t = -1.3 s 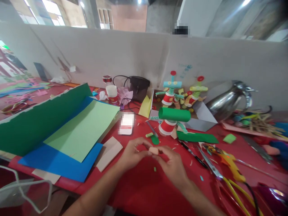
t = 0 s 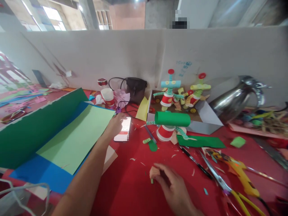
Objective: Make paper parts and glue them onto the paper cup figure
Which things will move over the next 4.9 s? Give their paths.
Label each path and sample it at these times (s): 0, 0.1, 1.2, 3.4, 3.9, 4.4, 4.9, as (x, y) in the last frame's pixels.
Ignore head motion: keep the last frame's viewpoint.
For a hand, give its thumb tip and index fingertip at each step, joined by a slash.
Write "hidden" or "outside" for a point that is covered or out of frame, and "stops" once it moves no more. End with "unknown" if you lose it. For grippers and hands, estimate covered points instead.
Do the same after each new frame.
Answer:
peach folded paper spring: (154, 172) (154, 172) (155, 171) hidden (174, 164) (175, 161) (176, 168)

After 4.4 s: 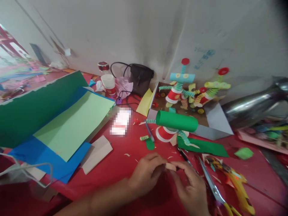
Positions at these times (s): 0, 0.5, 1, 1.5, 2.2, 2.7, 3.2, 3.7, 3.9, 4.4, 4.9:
peach folded paper spring: (171, 167) (171, 177) (174, 171) (163, 156) (164, 164) (168, 160) (160, 152) (165, 163) (168, 165) (168, 168) (164, 167)
left hand: (163, 165)/(169, 168) (162, 172)/(171, 176) (172, 175)/(177, 166) (161, 164)/(159, 148) (169, 175)/(166, 157) (165, 164)/(163, 159) (156, 156)/(155, 154) (165, 173)/(162, 156) (172, 177)/(169, 159) (166, 166)/(168, 159) (162, 166)/(165, 160)
right hand: (172, 170)/(171, 165) (173, 176)/(169, 175) (183, 176)/(178, 170) (190, 172)/(183, 178) (166, 172)/(176, 161) (172, 171)/(170, 171) (191, 172)/(184, 177) (175, 178)/(180, 169) (166, 174)/(174, 166) (166, 175)/(174, 167) (183, 186)/(185, 183)

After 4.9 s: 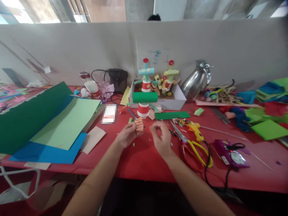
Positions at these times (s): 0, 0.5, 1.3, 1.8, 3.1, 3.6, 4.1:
peach folded paper spring: (140, 125) (140, 126) (145, 128) (147, 131) (150, 135) stops
green paper tube: (145, 97) (145, 97) (145, 97) (145, 97) (114, 126) (119, 129) (112, 132)
yellow hot glue gun: (195, 129) (195, 129) (195, 129) (195, 129) (195, 129) (193, 124) (192, 97)
left hand: (137, 123)/(141, 123) (136, 125)/(140, 124) (143, 132)/(146, 126) (148, 136)/(151, 129) (111, 132)/(104, 122) (124, 126)/(118, 116) unknown
right hand: (150, 128)/(152, 128) (140, 137)/(146, 117) (148, 128)/(145, 130) (152, 134)/(147, 132) (192, 150)/(191, 155) (193, 130)/(193, 128) (184, 101)/(182, 100)

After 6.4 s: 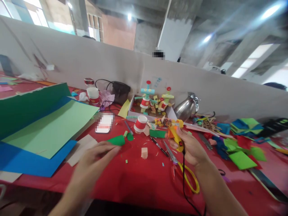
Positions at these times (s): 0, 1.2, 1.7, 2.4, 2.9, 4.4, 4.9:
yellow hot glue gun: (175, 128) (160, 112) (156, 111) (155, 110) (155, 109) (161, 111) (156, 111)
left hand: (118, 150)/(119, 150) (121, 164)/(122, 156) (143, 128)/(136, 121) (143, 127)/(139, 124) (144, 127)/(139, 124) (143, 129)/(138, 122) (143, 128)/(138, 121)
right hand: (175, 127)/(173, 133) (158, 114)/(158, 117) (155, 114)/(154, 114) (155, 113)/(154, 114) (155, 113)/(155, 113) (159, 112)/(160, 118) (156, 113)/(155, 115)

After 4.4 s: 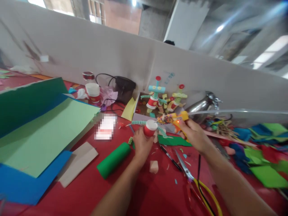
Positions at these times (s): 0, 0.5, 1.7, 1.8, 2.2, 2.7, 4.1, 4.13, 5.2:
peach folded paper spring: (154, 167) (154, 167) (154, 167) (154, 167) (154, 167) (156, 163) (159, 135) (160, 134) (152, 123)
yellow hot glue gun: (180, 119) (172, 118) (204, 146) (206, 147) (201, 155) stops
left hand: (152, 136)/(146, 127) (152, 135)/(146, 125) (143, 151)/(134, 137) (128, 160)/(119, 145) (121, 173)/(114, 152) (151, 175)/(152, 156) (157, 139)/(151, 131) (156, 138)/(149, 131) (152, 135)/(146, 126)
right hand: (178, 119)/(177, 126) (172, 120)/(169, 121) unknown

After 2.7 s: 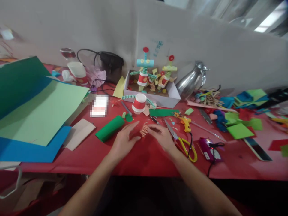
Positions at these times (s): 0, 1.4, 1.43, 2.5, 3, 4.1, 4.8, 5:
peach folded paper spring: (144, 130) (143, 104) (144, 103) (138, 96) (138, 96) (138, 93) stops
left hand: (139, 136)/(140, 123) (140, 106)/(136, 101) (140, 106)/(135, 101) (140, 108)/(135, 101) stops
right hand: (148, 130)/(146, 126) (147, 106)/(146, 101) (147, 104)/(147, 100) (140, 96)/(138, 93) (141, 96)/(137, 96) (144, 93)/(140, 88) (152, 92)/(144, 82) (147, 98)/(138, 90)

